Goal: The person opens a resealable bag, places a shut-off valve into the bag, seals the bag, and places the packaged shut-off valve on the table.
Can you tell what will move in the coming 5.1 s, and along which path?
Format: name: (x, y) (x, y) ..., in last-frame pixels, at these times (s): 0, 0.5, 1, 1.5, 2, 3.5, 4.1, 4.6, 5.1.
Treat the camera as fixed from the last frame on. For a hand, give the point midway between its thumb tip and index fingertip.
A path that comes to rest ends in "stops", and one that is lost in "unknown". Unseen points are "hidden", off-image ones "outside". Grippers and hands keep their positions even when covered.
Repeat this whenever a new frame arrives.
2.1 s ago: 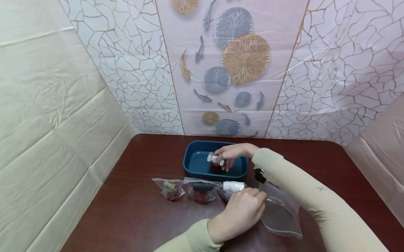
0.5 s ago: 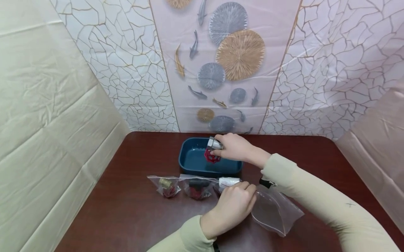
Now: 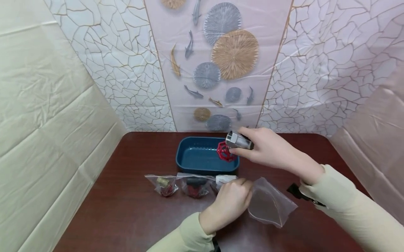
steel shut-off valve with red handwheel: (234, 145) (266, 182) (279, 198) (278, 198) (271, 211) (270, 211) (274, 213) (275, 214) (277, 214)
left hand: (254, 187) (255, 188) (258, 181) (265, 185) (267, 187) (269, 199) (271, 198) (273, 199) (273, 202)
right hand: (238, 147) (267, 182) (279, 196) (281, 196) (275, 207) (272, 209) (279, 213) (287, 212) (290, 211)

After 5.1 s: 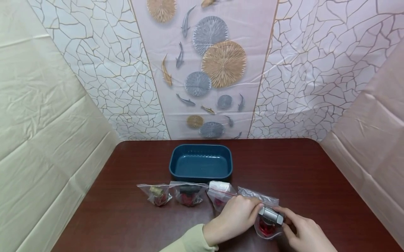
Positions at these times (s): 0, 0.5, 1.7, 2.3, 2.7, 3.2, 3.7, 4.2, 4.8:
steel shut-off valve with red handwheel: (269, 219) (270, 219) (272, 223) (272, 224) (271, 223) (270, 219) (272, 220) (272, 208) (262, 212)
clear resealable plastic bag: (263, 209) (266, 213) (269, 218) (272, 221) (274, 221) (276, 219) (276, 213) (274, 204) (263, 210)
left hand: (264, 206) (265, 206) (271, 207) (271, 206) (273, 205) (273, 198) (270, 187) (264, 183) (257, 189)
right hand: (281, 215) (284, 216) (288, 221) (289, 223) (292, 224) (299, 216) (308, 201) (301, 187) (293, 189)

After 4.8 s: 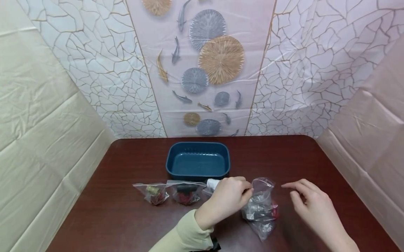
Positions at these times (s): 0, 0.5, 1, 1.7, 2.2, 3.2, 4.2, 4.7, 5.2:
steel shut-off valve with red handwheel: (260, 211) (260, 211) (260, 211) (257, 186) (262, 196) (262, 201) stops
clear resealable plastic bag: (261, 209) (261, 208) (261, 208) (266, 182) (274, 201) (270, 204) (269, 206) (266, 204) (266, 204)
left hand: (255, 188) (253, 188) (252, 188) (262, 171) (269, 194) (259, 204) (273, 205) (271, 208) (268, 208)
right hand: (291, 188) (275, 186) (274, 188) (295, 180) (301, 213) (300, 220) (284, 216) (273, 215) (271, 215)

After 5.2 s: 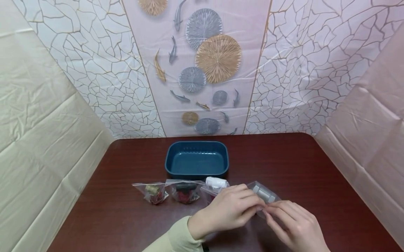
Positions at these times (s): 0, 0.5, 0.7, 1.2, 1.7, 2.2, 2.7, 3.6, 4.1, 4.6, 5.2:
left hand: (265, 205) (263, 205) (261, 204) (260, 201) (260, 202) (260, 201) (261, 202) (259, 200) stops
right hand: (269, 211) (266, 211) (266, 209) (267, 207) (265, 207) (263, 206) (265, 205) (274, 210) (280, 212) (286, 215) (289, 218)

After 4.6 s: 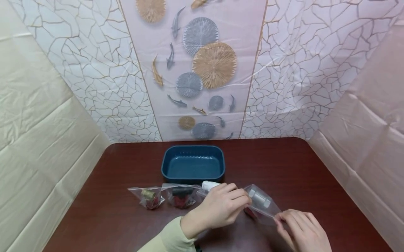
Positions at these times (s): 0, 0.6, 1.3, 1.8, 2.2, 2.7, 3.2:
right hand: (280, 218) (284, 220) (290, 224) (292, 226) (294, 227) (297, 229) (297, 230)

